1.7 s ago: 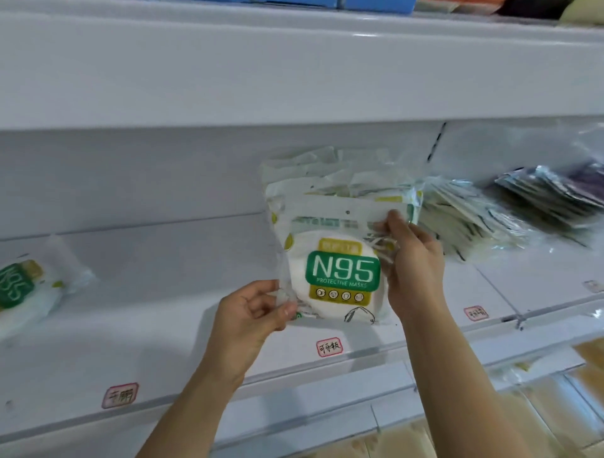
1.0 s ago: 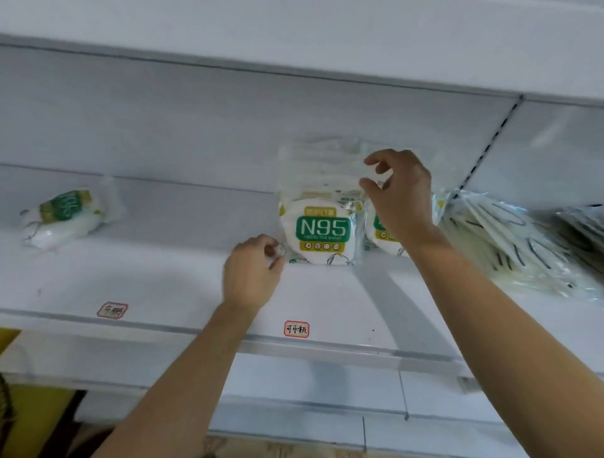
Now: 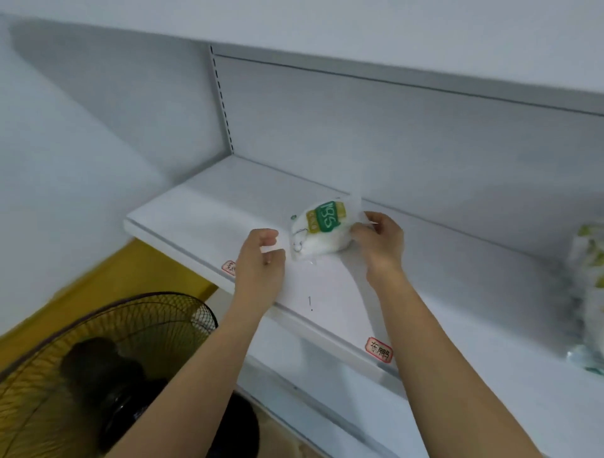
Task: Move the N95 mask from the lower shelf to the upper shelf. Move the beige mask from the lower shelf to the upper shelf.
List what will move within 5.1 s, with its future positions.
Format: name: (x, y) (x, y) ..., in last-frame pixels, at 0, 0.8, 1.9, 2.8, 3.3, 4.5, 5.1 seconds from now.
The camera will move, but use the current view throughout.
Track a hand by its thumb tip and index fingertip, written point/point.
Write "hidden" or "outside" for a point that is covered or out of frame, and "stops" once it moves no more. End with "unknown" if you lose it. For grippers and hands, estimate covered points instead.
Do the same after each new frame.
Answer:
N95 mask packet: (326, 225) (601, 339) outside outside stops
left hand: (278, 253)/(277, 234) (494, 284)/(504, 285) outside outside outside outside outside
right hand: (358, 230)/(359, 218) outside outside outside outside outside outside

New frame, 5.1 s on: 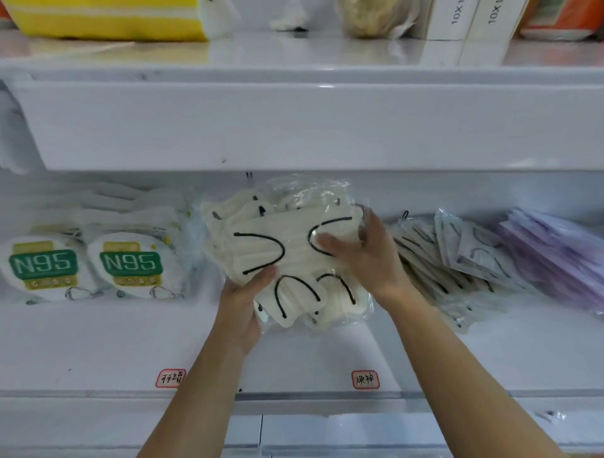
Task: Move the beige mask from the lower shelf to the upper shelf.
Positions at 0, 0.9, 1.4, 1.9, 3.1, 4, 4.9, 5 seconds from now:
bunch of beige masks with black loops: (288, 253) (260, 264) (248, 266) (263, 272) (244, 297) (242, 299) (230, 312) (232, 312)
left hand: (276, 272)/(269, 247) (263, 300)/(252, 271) (255, 293)/(254, 267) (202, 311)/(187, 261) (197, 334)/(181, 279) (200, 331)/(187, 287) (196, 335)/(183, 286) (197, 335)/(184, 286)
right hand: (319, 235)/(337, 210) (329, 294)/(305, 259) (285, 316)/(300, 305) (301, 292)/(313, 300) (271, 326)/(294, 266) (268, 307)/(290, 260) (257, 328)/(262, 273) (261, 331)/(262, 274)

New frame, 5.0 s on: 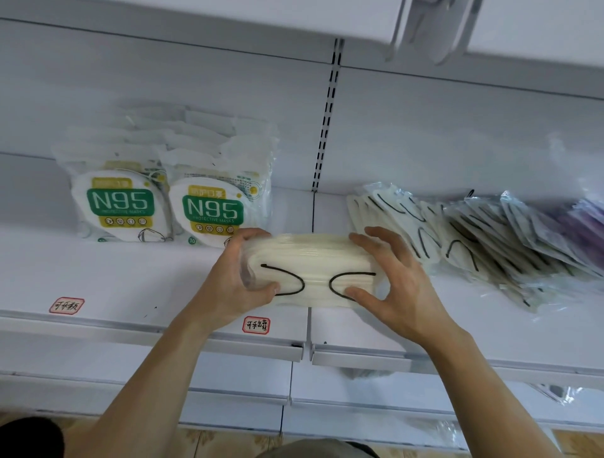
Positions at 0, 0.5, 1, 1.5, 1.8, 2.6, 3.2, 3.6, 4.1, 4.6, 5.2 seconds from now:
bunch of beige masks with black loops: (311, 269) (314, 268) (313, 267) (340, 235) (345, 179) (323, 182) (322, 184) (323, 184) (324, 185) (324, 174) (324, 174)
bunch of beige masks with black loops: (394, 219) (394, 219) (394, 219) (394, 219) (394, 219) (394, 219) (394, 219) (394, 219) (394, 219) (394, 219) (430, 229)
left hand: (279, 288)/(270, 238) (273, 280)/(263, 237) (264, 279)/(263, 234) (283, 246)/(269, 205) (310, 255)/(314, 238) (311, 235)/(311, 219) (310, 234)/(313, 205) (310, 232)/(307, 213) (313, 229)/(303, 221) (312, 229)/(308, 223) (442, 227)/(423, 226)
right hand: (347, 290)/(354, 234) (353, 290)/(364, 251) (349, 293)/(357, 255) (372, 249)/(391, 226) (366, 186)/(382, 169) (352, 199)/(375, 161) (352, 246)/(345, 233) (380, 242)/(375, 229) (373, 185)/(377, 178) (453, 247)/(451, 223) (468, 252)/(462, 239)

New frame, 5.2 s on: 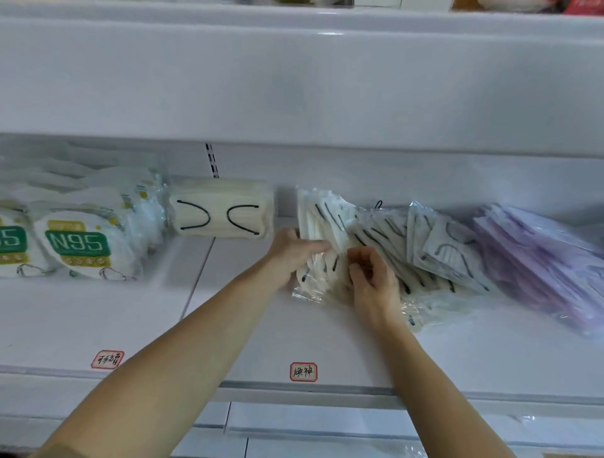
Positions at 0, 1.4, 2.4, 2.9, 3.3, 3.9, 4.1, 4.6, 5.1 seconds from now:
bunch of beige masks with black loops: (323, 246) (212, 271) (195, 277) (185, 276) (189, 277) (209, 287) (209, 278) (235, 283) (250, 269)
left hand: (329, 244)/(317, 243) (179, 262)/(191, 246) (183, 286)/(180, 261) (170, 287)/(184, 270) (173, 285)/(195, 270) (199, 288)/(208, 269) (195, 275)/(205, 252) (223, 287)/(232, 267) (229, 274)/(228, 255)
right hand: (355, 268)/(349, 255) (266, 308)/(281, 286) (251, 275)/(273, 264) (228, 254)/(242, 270) (226, 257)/(238, 268) (251, 275)/(240, 263) (263, 253)/(262, 253) (277, 260)/(279, 246) (269, 250)/(273, 239)

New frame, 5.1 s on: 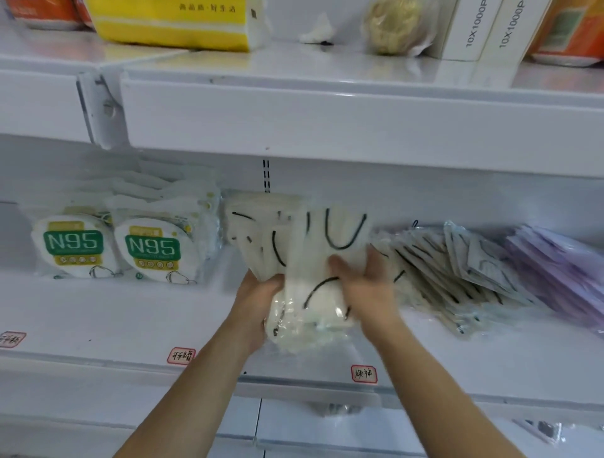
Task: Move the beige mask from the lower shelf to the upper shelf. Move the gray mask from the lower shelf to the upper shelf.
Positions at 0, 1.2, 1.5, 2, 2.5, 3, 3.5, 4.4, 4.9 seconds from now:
bunch of beige masks with black loops: (311, 276) (306, 289) (308, 286) (308, 283) (281, 283) (291, 288) (290, 279) (291, 240) (278, 236)
left hand: (293, 280)/(288, 263) (283, 296)/(312, 267) (267, 301)/(279, 244) (273, 293)/(259, 242) (236, 297)/(237, 252) (238, 300)/(242, 260) (236, 295)/(236, 259) (260, 283)/(258, 260) (261, 274)/(254, 260)
right hand: (333, 259)/(337, 249) (322, 307)/(335, 271) (324, 294)/(341, 265) (329, 299)/(336, 272) (301, 299)/(323, 259) (311, 297)/(328, 263) (313, 288)/(336, 256) (318, 254)/(323, 239) (297, 222)/(320, 208)

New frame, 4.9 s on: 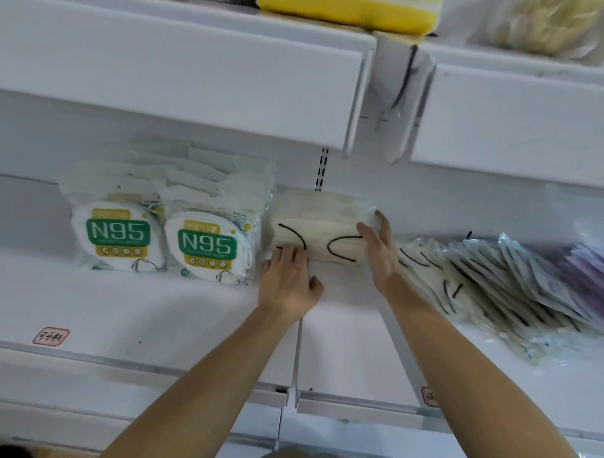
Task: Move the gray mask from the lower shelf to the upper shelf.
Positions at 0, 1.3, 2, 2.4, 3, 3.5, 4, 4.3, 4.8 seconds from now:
bunch of beige masks with black loops: (319, 236) (282, 229) (282, 229) (282, 229) (282, 229) (282, 229) hidden hidden hidden
bunch of beige masks with black loops: (436, 279) (476, 283) (465, 270) (463, 280) (423, 282) (353, 276) (344, 283) (340, 276) (335, 274)
left hand: (312, 279)/(302, 263) (490, 270)/(474, 283) (488, 308)/(471, 272) (489, 323)/(477, 286) (447, 340)/(433, 305) (349, 295)/(337, 274) (334, 291)/(329, 267) (329, 265)/(320, 246) (303, 281)/(287, 247)
right hand: (355, 226)/(373, 212) (542, 298)/(534, 304) (514, 313)/(511, 288) (525, 315)/(519, 287) (454, 318)/(444, 308) (395, 301)/(398, 295) (384, 313)/(378, 291) (367, 293)/(388, 283) (369, 301)/(372, 286)

